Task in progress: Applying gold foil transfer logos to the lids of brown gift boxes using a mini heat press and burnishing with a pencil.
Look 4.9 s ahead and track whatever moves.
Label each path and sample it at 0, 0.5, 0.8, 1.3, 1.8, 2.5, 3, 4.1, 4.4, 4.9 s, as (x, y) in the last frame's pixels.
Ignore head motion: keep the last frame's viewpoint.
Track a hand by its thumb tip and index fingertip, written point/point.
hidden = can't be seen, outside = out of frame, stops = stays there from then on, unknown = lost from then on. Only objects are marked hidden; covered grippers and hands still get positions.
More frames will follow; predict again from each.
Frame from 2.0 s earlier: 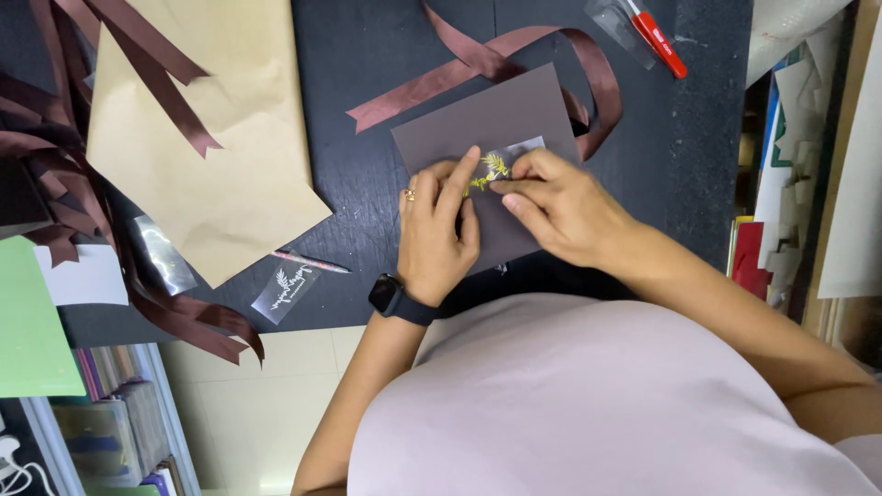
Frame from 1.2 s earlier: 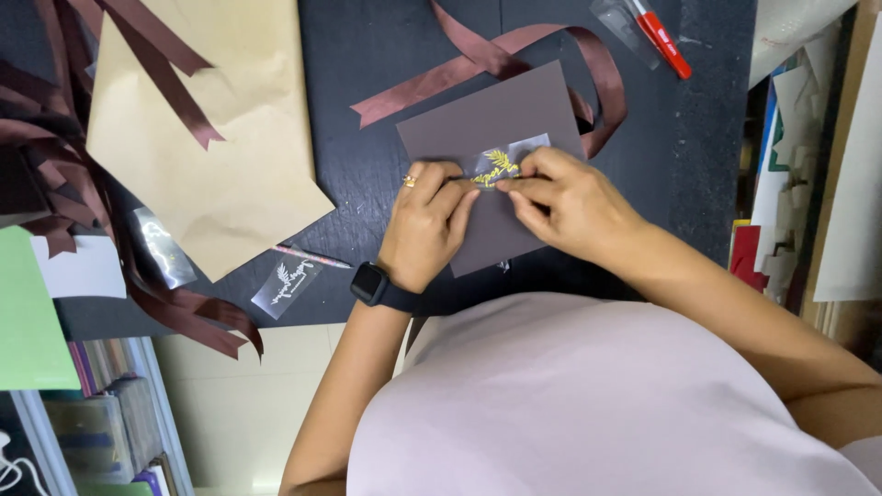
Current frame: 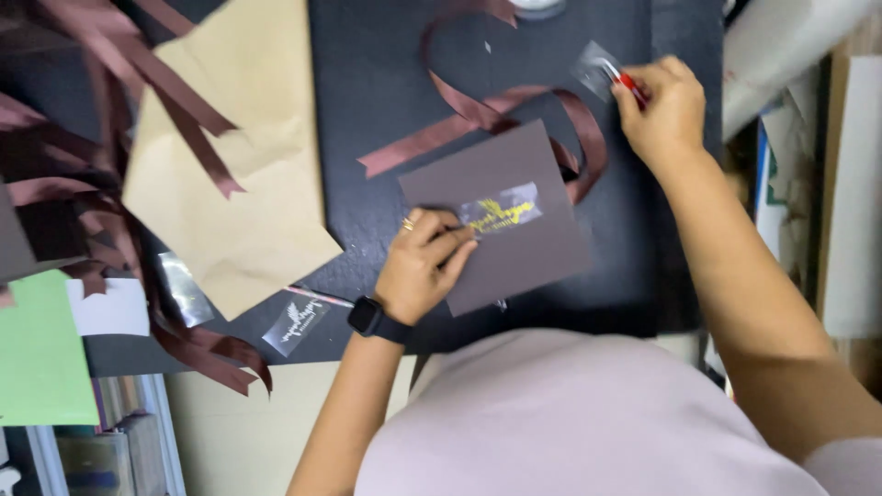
floral patterned pen tool: (320, 296) (320, 296) (359, 292) (387, 255) (635, 289) (531, 297) (526, 291) stops
red-handled tweezers: (627, 84) (607, 83) (624, 117) stops
left hand: (472, 242)/(471, 234) (351, 275)/(363, 264) (340, 297)/(337, 302) (347, 306)/(345, 304) (462, 262)/(466, 242) (461, 255)/(475, 224) (464, 250)/(477, 224) (475, 221)/(477, 221) stops
right hand: (614, 87)/(618, 78) (597, 95)/(619, 59) (500, 166)/(497, 146) (499, 298)/(493, 308) (590, 263)/(573, 256) (493, 275)/(489, 269) (490, 268)/(488, 265) (495, 259)/(494, 259) stops

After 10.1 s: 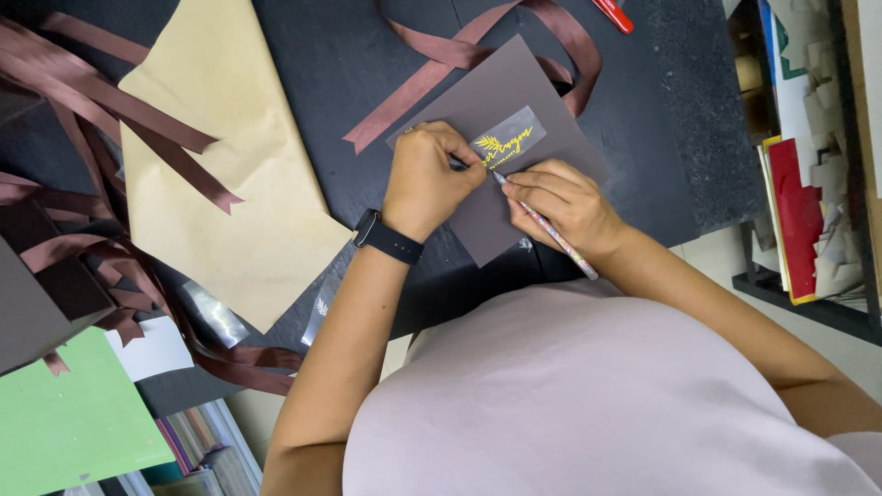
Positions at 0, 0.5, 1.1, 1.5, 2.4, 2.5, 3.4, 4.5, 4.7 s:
floral patterned pen tool: (546, 225) (547, 225) (546, 225) (546, 224) (544, 224) (543, 223) (545, 226) (552, 222) (561, 213)
clear transfer film for gold logo: (503, 142) (503, 143) (502, 142) (502, 142) (503, 142) (503, 141) (504, 140) (352, 90) (364, 81)
left hand: (476, 167)/(477, 166) (477, 168)/(477, 166) (478, 168)/(477, 167) (480, 168)/(478, 168) (479, 167)/(478, 167) (479, 167)/(478, 167) (478, 161)/(478, 155) (368, 97)/(365, 86) (392, 133)/(372, 105)

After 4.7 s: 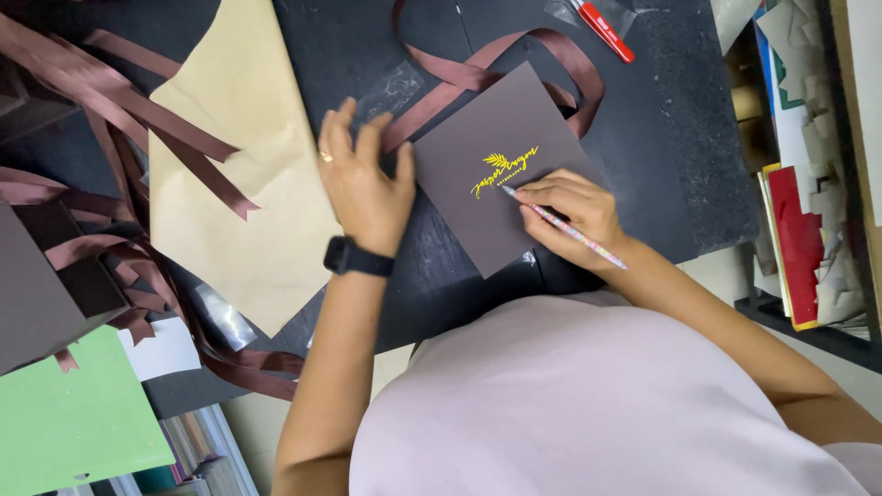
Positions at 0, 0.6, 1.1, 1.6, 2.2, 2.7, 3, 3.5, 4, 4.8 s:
floral patterned pen tool: (564, 227) (533, 100) (483, 99) (478, 104) (473, 106) (477, 101) (564, 116) (571, 199) stops
left hand: (405, 147)/(388, 121) (523, 257)/(500, 220) (521, 251)/(495, 217) (524, 253)/(493, 210) (533, 251)/(492, 202) (538, 249)/(490, 189) (531, 251)/(491, 196) (523, 250)/(493, 198) stops
right hand: (518, 204)/(514, 199) (510, 158)/(502, 163) (480, 156)/(491, 163) (481, 157)/(492, 162) (478, 158)/(488, 163) (480, 151)/(486, 157) (505, 143)/(499, 135) (510, 190)/(517, 192) stops

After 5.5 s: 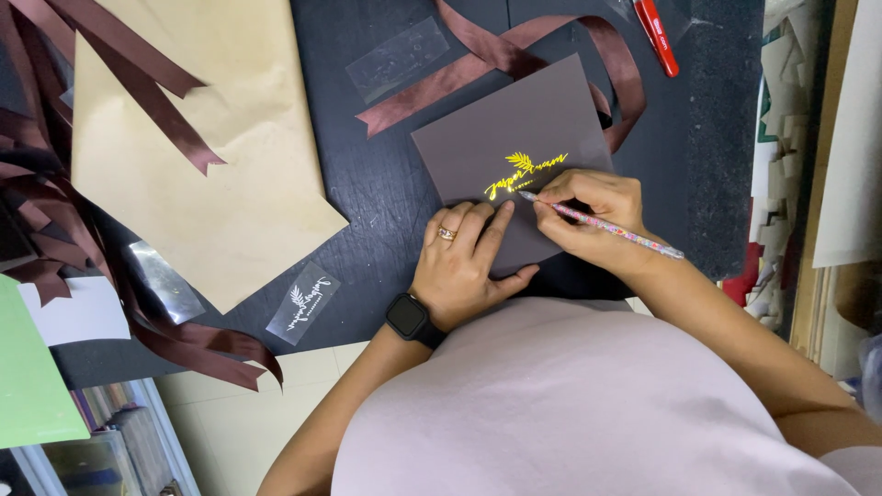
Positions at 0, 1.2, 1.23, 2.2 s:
floral patterned pen tool: (601, 225) (601, 223) (601, 223) (618, 204)
right hand: (534, 197)/(544, 205) (534, 197)/(542, 205) (534, 197)/(542, 204) (550, 184)/(554, 178)

